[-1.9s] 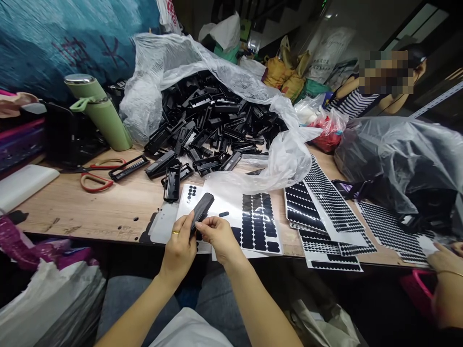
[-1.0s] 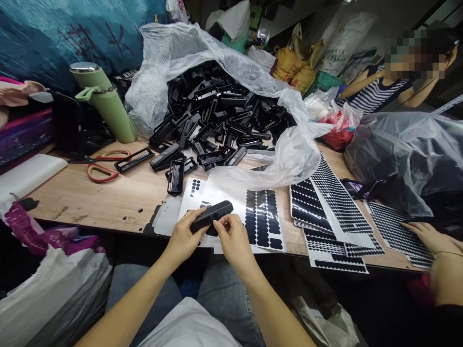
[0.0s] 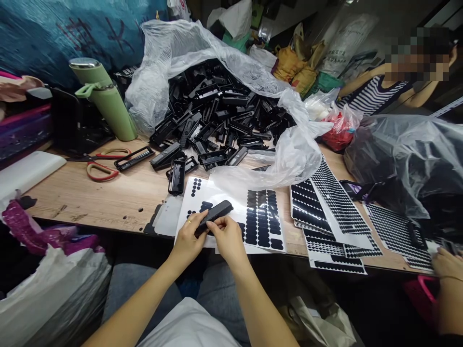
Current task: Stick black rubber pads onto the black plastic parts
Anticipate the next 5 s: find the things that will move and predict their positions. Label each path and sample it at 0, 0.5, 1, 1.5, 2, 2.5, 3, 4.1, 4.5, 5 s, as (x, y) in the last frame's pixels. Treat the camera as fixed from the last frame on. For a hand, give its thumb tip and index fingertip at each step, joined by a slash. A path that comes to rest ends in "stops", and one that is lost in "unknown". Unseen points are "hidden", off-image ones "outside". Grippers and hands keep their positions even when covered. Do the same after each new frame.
black plastic part: (213, 215) (214, 215) (215, 214) (215, 213) (216, 214) (217, 217) (215, 222) (215, 221) (215, 221) (204, 218)
left hand: (204, 227)/(210, 211) (203, 228)/(209, 211) (202, 229)/(209, 212) (201, 230)/(209, 213) (203, 229)/(210, 213) (208, 227)/(212, 211) (212, 230)/(214, 212) (212, 230)/(214, 213) (212, 230)/(213, 213) (195, 232)/(191, 210)
right hand: (209, 222)/(212, 227) (204, 225)/(213, 224) (205, 225)/(212, 227) (205, 227)/(215, 226) (208, 224)/(217, 224) (213, 224)/(213, 230) (218, 219)/(217, 225) (217, 219)/(216, 226) (217, 218)/(219, 220) (237, 218)/(241, 216)

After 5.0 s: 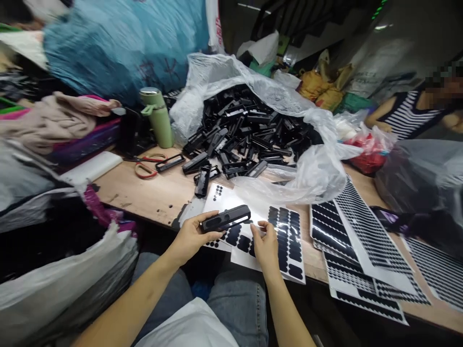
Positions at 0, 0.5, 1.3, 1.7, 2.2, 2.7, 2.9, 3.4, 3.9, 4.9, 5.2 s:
black plastic part: (203, 182) (203, 182) (210, 213) (219, 228) (218, 234) (216, 234) (215, 233) (199, 223) (194, 223) hidden hidden
left hand: (218, 229)/(215, 211) (182, 212)/(178, 198) (207, 205)/(209, 210) (219, 218)/(221, 223) (222, 223)/(223, 226) (221, 224)/(221, 227) (220, 224)/(220, 227) (198, 216)/(199, 218) (194, 215)/(196, 216) unknown
right hand: (255, 225)/(258, 225) (255, 217)/(256, 217) (245, 213)/(244, 216) (224, 227)/(224, 232) (225, 231)/(224, 236) (224, 230)/(222, 235) (222, 230)/(221, 235) (217, 199)/(217, 199) (209, 208)/(209, 212) (215, 209)/(223, 207) (225, 198)/(224, 200)

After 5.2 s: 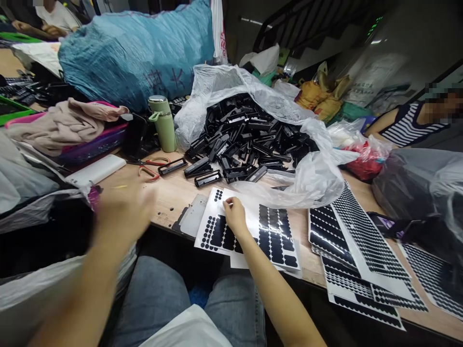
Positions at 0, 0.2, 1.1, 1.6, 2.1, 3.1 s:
black plastic part: (208, 178) (209, 177) (198, 219) (203, 217) (198, 233) (197, 232)
left hand: (175, 189)/(179, 184) (206, 182)/(210, 179) (198, 211)/(202, 215) (202, 212)/(203, 216) (195, 224)/(196, 233) (196, 225)/(196, 231)
right hand: (226, 201)/(224, 203) (219, 197)/(217, 198) (209, 213)/(208, 218) (230, 218)/(235, 217) (228, 219)/(227, 216) (221, 215)/(218, 217)

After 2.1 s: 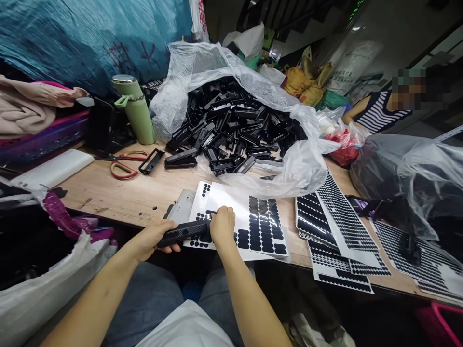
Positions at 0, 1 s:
right hand: (216, 214)/(216, 211) (209, 212)/(206, 214)

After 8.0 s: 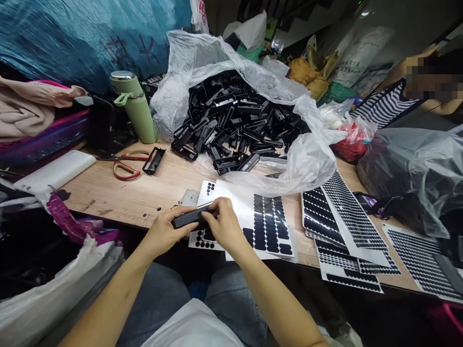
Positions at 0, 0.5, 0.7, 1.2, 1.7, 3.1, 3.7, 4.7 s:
black plastic part: (192, 216) (195, 201) (195, 200) (199, 218) (200, 224) (171, 204) (178, 215) (191, 208)
left hand: (195, 221)/(195, 208) (197, 208)/(194, 196) (197, 207)/(193, 196) (197, 225)/(199, 211) (198, 232)/(202, 218) (169, 208)/(164, 197) (182, 219)/(180, 205) (192, 214)/(187, 203)
right hand: (211, 211)/(213, 211) (217, 217)/(217, 215) (218, 216)/(219, 213) (223, 212)/(226, 216) (224, 218)/(227, 223) (205, 193)/(205, 194) (198, 202)/(198, 207) (215, 222)/(216, 220)

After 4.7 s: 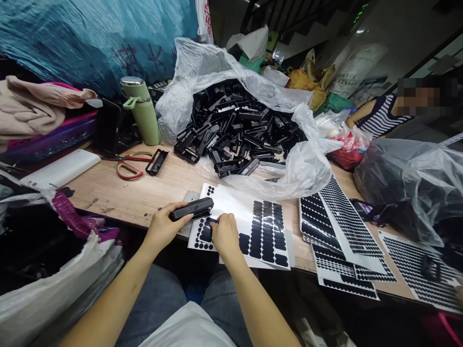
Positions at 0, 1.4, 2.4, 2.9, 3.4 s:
black plastic part: (192, 208) (196, 215) (204, 217) (197, 222) hidden
white sheet of black rubber pads: (239, 225) (239, 225) (239, 225) (239, 225) (241, 237)
left hand: (193, 214)/(188, 204) (196, 221)/(195, 209) (202, 224)/(201, 211) (193, 229)/(193, 216) (168, 228)/(162, 207)
right hand: (215, 223)/(216, 221) (203, 215)/(214, 210) (206, 219)/(218, 221) (201, 220)/(222, 218) (233, 275)/(225, 251)

